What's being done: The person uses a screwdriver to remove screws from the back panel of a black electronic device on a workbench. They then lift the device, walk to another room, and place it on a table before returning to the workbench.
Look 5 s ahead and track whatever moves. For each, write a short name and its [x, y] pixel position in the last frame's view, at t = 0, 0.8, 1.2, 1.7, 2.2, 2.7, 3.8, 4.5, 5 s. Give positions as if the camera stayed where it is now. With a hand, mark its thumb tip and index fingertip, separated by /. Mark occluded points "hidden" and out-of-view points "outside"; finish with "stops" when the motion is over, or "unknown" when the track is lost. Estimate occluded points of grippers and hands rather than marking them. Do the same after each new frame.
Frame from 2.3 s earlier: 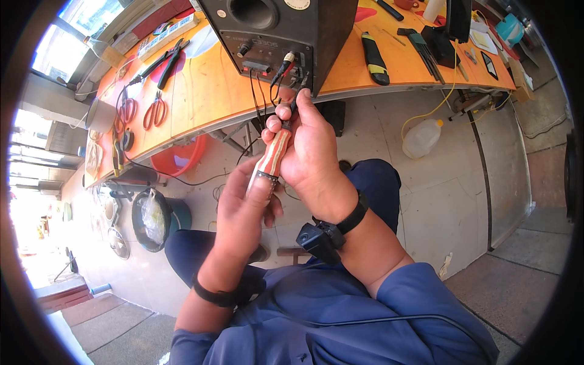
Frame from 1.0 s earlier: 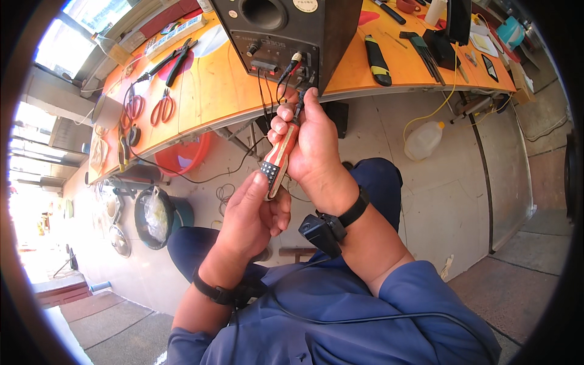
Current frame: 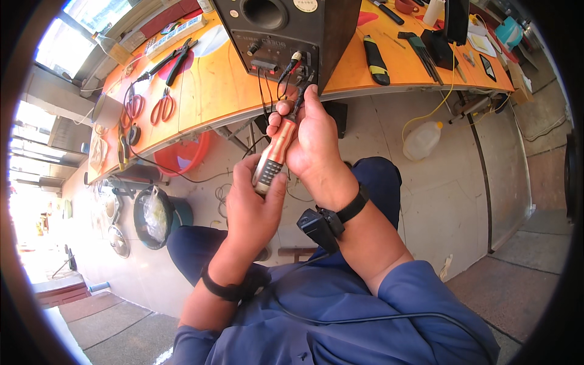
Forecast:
left hand: [275, 173]/[269, 160] [271, 170]/[277, 164] [275, 171]/[267, 157] [271, 173]/[278, 168] [272, 168]/[262, 152] [272, 169]/[276, 163] [287, 172]/[264, 148] [281, 167]/[272, 154] [285, 171]/[277, 157]

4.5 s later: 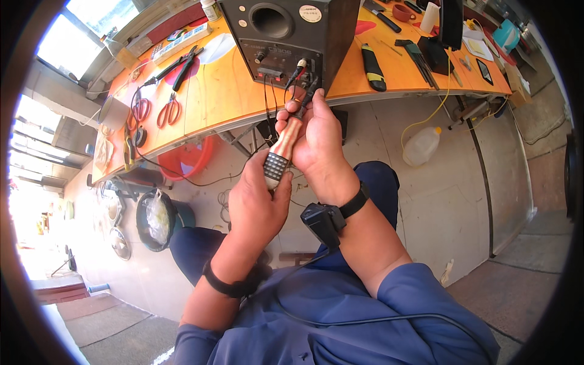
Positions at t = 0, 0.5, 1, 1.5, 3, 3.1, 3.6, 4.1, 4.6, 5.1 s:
screwdriver with stars-and-stripes handle: [288, 136] [292, 137] [297, 138] [294, 138] [299, 137] [299, 137] [292, 145] [179, 218] stops
left hand: [282, 168]/[274, 156] [286, 172]/[279, 159] [281, 165]/[294, 165] [269, 154]/[295, 150] [303, 148]/[301, 130] [307, 154]/[299, 132] [298, 164]/[288, 141] [187, 227]/[176, 212] [186, 232]/[176, 219] [186, 233]/[175, 221]
right hand: [320, 92]/[293, 92] [317, 89]/[291, 92] [343, 88]/[321, 95] outside outside outside outside [304, 20]/outside [317, 19]/outside [319, 20]/outside

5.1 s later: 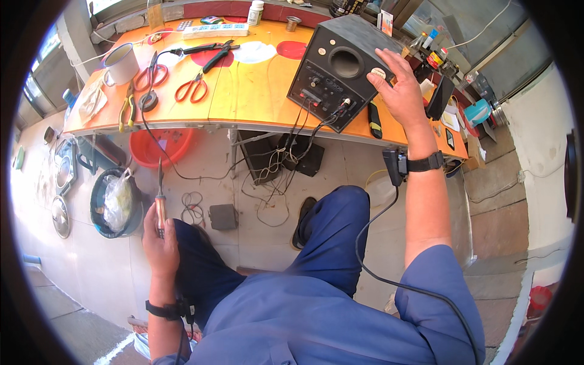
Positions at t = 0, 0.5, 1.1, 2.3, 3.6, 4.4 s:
screwdriver with stars-and-stripes handle: [161, 209] [158, 210] [158, 211] [160, 211] [158, 210] [238, 107]
left hand: [167, 222]/[156, 206] [165, 223]/[152, 206] [167, 224]/[153, 209] [169, 224]/[156, 208] [168, 225]/[155, 209] [234, 123]/[227, 104]
right hand: [370, 76]/[378, 51] [374, 74]/[381, 50] [379, 245]/[358, 194] outside [319, 284]/[293, 260] [330, 209]/[334, 197]

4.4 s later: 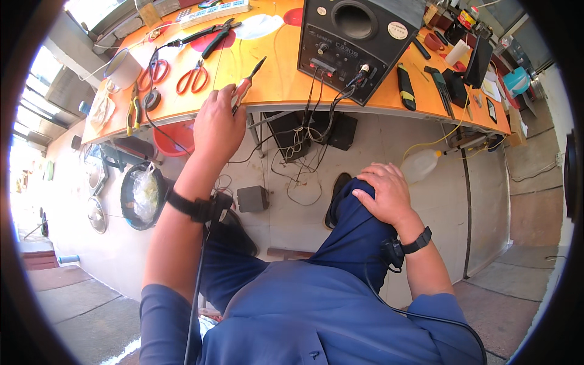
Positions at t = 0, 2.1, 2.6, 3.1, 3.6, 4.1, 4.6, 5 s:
screwdriver with stars-and-stripes handle: [242, 89] [253, 71] stops
left hand: [240, 107]/[231, 87] [215, 132]/[200, 109] [185, 212]/[173, 198] [186, 208]/[175, 196] [186, 208]/[175, 196] [186, 209]/[176, 198] [213, 144]/[199, 126] [257, 92]/[247, 70]
right hand: [358, 193]/[362, 179] [361, 187]/[367, 177] [360, 186]/[366, 176] [361, 187]/[367, 177] [360, 187]/[366, 178] [361, 188]/[365, 178] [358, 188]/[361, 178] [346, 186]/[350, 176]

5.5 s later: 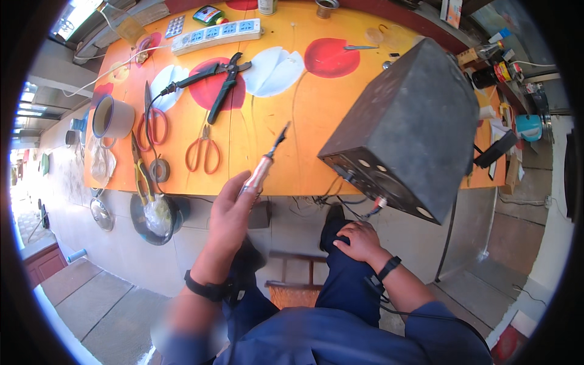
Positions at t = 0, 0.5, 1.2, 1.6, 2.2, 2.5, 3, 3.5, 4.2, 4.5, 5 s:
screwdriver with stars-and-stripes handle: [261, 171] [301, 278] [347, 244] [337, 252] [474, 118] [466, 116] [472, 124] [443, 263] [391, 251] [386, 220] [368, 202]
large black subwoofer: [406, 132] [406, 132] [406, 132] [406, 132] [406, 132] [399, 128] [396, 139] [342, 257] [339, 245] [344, 214] [331, 193]
left hand: [255, 192]/[250, 176] [311, 305]/[313, 279] [302, 277]/[296, 261] [249, 261]/[246, 252] [356, 148]/[312, 151] [346, 141]/[338, 149] [327, 157]/[332, 165] [245, 296]/[248, 274] [303, 247]/[294, 244] [315, 211]/[308, 212] [309, 182]/[302, 183]
right hand: [336, 244]/[341, 236] [320, 297]/[307, 274] [337, 263]/[332, 248] [331, 273]/[333, 255] [471, 108]/[460, 91] [465, 106]/[450, 87] [470, 121]/[455, 96] [430, 269]/[431, 227] [386, 248]/[387, 233] [382, 216]/[382, 204] [366, 195]/[367, 187]

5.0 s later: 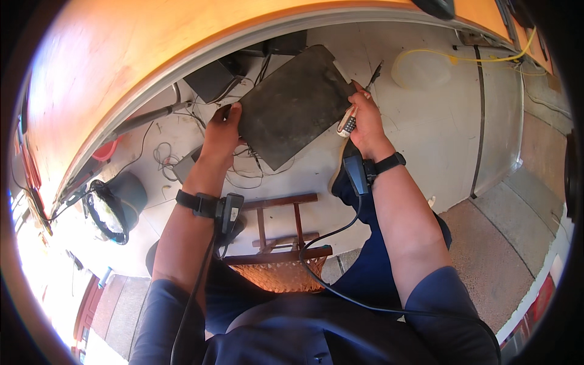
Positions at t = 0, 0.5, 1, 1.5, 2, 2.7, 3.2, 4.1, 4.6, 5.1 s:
screwdriver with stars-and-stripes handle: [358, 105] [376, 74] [381, 80] [370, 98] [335, 132] [298, 127] [292, 109] hidden hidden [324, 88]
large black subwoofer: [294, 106] [310, 90] [317, 88] [314, 88] [307, 90] [287, 80] [282, 65] hidden hidden [270, 57]
small dark gray cube speaker: [185, 166] [185, 166] [200, 164] [199, 134] [202, 60] [193, 59] [185, 57] hidden hidden hidden
black power cord with plug: [55, 216] [55, 216] [55, 216] [55, 216] [55, 216] [55, 216] [55, 216] [55, 216] [55, 216] [72, 220]
left hand: [238, 102]/[239, 107] [260, 104]/[256, 102] [205, 193]/[195, 149] [201, 157]/[180, 111] [205, 72]/[183, 29] [207, 80]/[174, 49] [196, 107]/[166, 75] [149, 233]/[143, 218] [132, 216]/[130, 205] [69, 225]/[65, 223]
right hand: [350, 94]/[350, 81] [366, 66]/[365, 54] [373, 69]/[372, 61] [365, 88]/[363, 89] [337, 113]/[339, 116] [300, 106]/[299, 107] [292, 89]/[293, 87] [300, 32]/[292, 26] [300, 31]/[292, 27] [320, 72]/[320, 64]

